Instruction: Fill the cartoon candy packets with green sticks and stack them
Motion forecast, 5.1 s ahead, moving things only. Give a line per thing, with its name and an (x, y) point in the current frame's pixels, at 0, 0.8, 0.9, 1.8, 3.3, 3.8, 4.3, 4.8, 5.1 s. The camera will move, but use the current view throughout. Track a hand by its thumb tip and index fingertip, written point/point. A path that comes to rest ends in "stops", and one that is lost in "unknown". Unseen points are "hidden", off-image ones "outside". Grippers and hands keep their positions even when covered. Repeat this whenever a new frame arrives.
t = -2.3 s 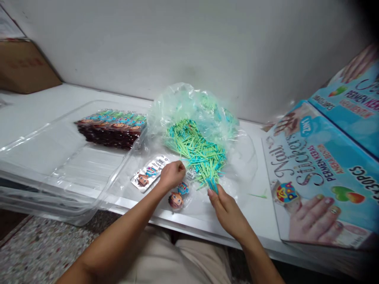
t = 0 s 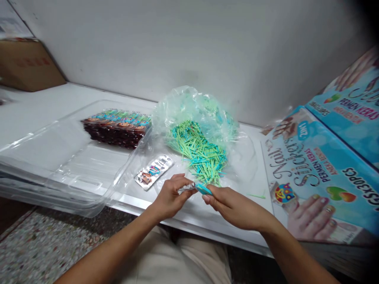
cartoon candy packet: (187, 189) (192, 193) (192, 194) (191, 182) (125, 113) (131, 119) (138, 122) (136, 121) hidden
bunch of blue sticks: (203, 189) (199, 192) (199, 192) (194, 178) (128, 104) hidden hidden hidden hidden
left hand: (195, 190)/(198, 192) (196, 196)/(202, 199) (200, 197)/(201, 203) (190, 178)/(193, 166) (131, 108)/(120, 94) (135, 119)/(135, 112) (139, 120)/(142, 118) (136, 103)/(137, 102) (141, 86)/(146, 87)
right hand: (204, 197)/(205, 204) (204, 197)/(197, 185) (196, 199)/(193, 188) (198, 182)/(190, 182) (191, 180)/(189, 179) (194, 182)/(191, 184) (191, 182)/(188, 185) (173, 165)/(177, 166) (167, 163)/(173, 161)

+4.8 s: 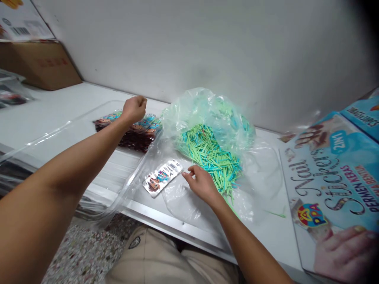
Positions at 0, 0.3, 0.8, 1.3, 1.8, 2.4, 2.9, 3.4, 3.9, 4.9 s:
cartoon candy packet: (162, 177) (162, 177) (167, 175) (172, 186) (172, 184) (184, 209) (186, 207) (180, 199) (195, 186) (195, 186)
left hand: (147, 105)/(148, 103) (157, 90)/(162, 91) (194, 205)/(200, 210) (173, 169)/(170, 167) (174, 165)/(176, 164) (196, 193)/(192, 197) (198, 190)/(194, 192) (192, 182)/(189, 186) (190, 159)/(188, 153) (228, 149)/(233, 156)
right hand: (184, 174)/(187, 173) (177, 169)/(182, 167) (188, 164)/(186, 166) (188, 167)/(186, 170) (184, 170)/(189, 162) (231, 180)/(230, 186) (228, 165)/(225, 163) (219, 159)/(222, 158) (224, 167)/(225, 167) (239, 183)/(238, 188)

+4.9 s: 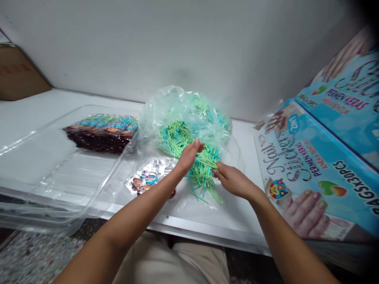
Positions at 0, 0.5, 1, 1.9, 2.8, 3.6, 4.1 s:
bunch of green sticks: (207, 163) (212, 165) (204, 181) (201, 190) (200, 193) stops
left hand: (200, 140)/(207, 147) (183, 149)/(196, 150) (203, 179)/(201, 180) (200, 188)/(197, 187) (198, 188)/(198, 189) (198, 191)/(196, 192) (201, 193)/(203, 193)
right hand: (214, 171)/(214, 175) (214, 159)/(208, 163) (200, 183)/(198, 192) (196, 194)/(193, 200) (195, 196)/(194, 205) (196, 196)/(196, 208) (196, 198)/(198, 210)

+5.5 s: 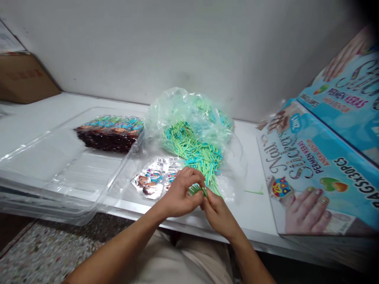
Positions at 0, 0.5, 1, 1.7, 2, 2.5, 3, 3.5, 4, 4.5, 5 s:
cartoon candy packet: (172, 174) (172, 174) (172, 174) (164, 180) (166, 182) (168, 183) (170, 193) (171, 202) (173, 181) (177, 184) (176, 190)
bunch of green sticks: (203, 190) (214, 188) (201, 199) (180, 154) (177, 155) (181, 158) (191, 162) (189, 168) (194, 173) (191, 183) (185, 181)
left hand: (202, 193)/(205, 192) (212, 183)/(214, 187) (208, 164)/(214, 160) (167, 167)/(166, 166) (165, 168)/(164, 167) (177, 170)/(180, 171) (188, 179)/(185, 182) (190, 184)/(193, 182) (188, 183)/(185, 187) (183, 183)/(185, 185) (193, 190)/(188, 198)
right hand: (200, 195)/(201, 204) (209, 188)/(209, 197) (198, 205)/(201, 213) (179, 157)/(181, 162) (177, 160)/(180, 165) (179, 159)/(182, 169) (192, 167)/(191, 172) (193, 175)/(188, 178) (194, 180)/(200, 188) (193, 189)/(200, 194) (180, 187)/(173, 166)

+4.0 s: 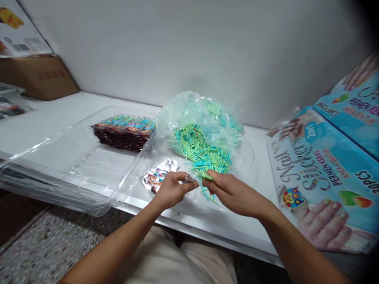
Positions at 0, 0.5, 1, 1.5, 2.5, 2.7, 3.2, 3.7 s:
cartoon candy packet: (188, 181) (190, 184) (191, 190) (191, 187) (187, 189) (187, 183) (180, 173) (120, 111)
bunch of green sticks: (205, 175) (201, 185) (196, 183) (190, 181) (185, 178) (186, 173) (184, 164) (124, 105)
left hand: (199, 185)/(195, 188) (193, 185)/(195, 186) (203, 192)/(198, 200) (195, 172)/(198, 170) (188, 171)/(187, 163) (189, 171)/(184, 151) (185, 171)/(183, 173) (127, 111)/(121, 99)
right hand: (205, 182)/(211, 190) (204, 192)/(210, 197) (191, 188)/(185, 167) (195, 183)/(194, 177) (192, 184)/(187, 188) (194, 182)/(187, 184) (186, 178)/(186, 178) (189, 174)/(189, 171)

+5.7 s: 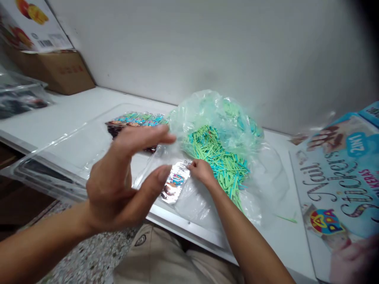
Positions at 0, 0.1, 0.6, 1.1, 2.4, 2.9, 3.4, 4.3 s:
cartoon candy packet: (176, 180) (179, 179) (191, 212) (198, 216) (198, 225) stops
bunch of green sticks: hidden hidden hidden hidden (229, 176) (233, 190) (229, 200) (228, 201)
left hand: (164, 180)/(165, 139) (168, 185)/(173, 155) (203, 206)/(205, 207) (207, 205)/(207, 209) (215, 154)/(223, 154) (226, 184)/(227, 186) (220, 197)/(221, 194) (226, 199)/(227, 195)
right hand: (188, 166)/(190, 169) (191, 165)/(190, 170) (213, 195)/(206, 200) (225, 166)/(230, 166) (229, 174)/(223, 181) (227, 193)/(222, 202) (223, 202)/(215, 209) (223, 206)/(218, 214)

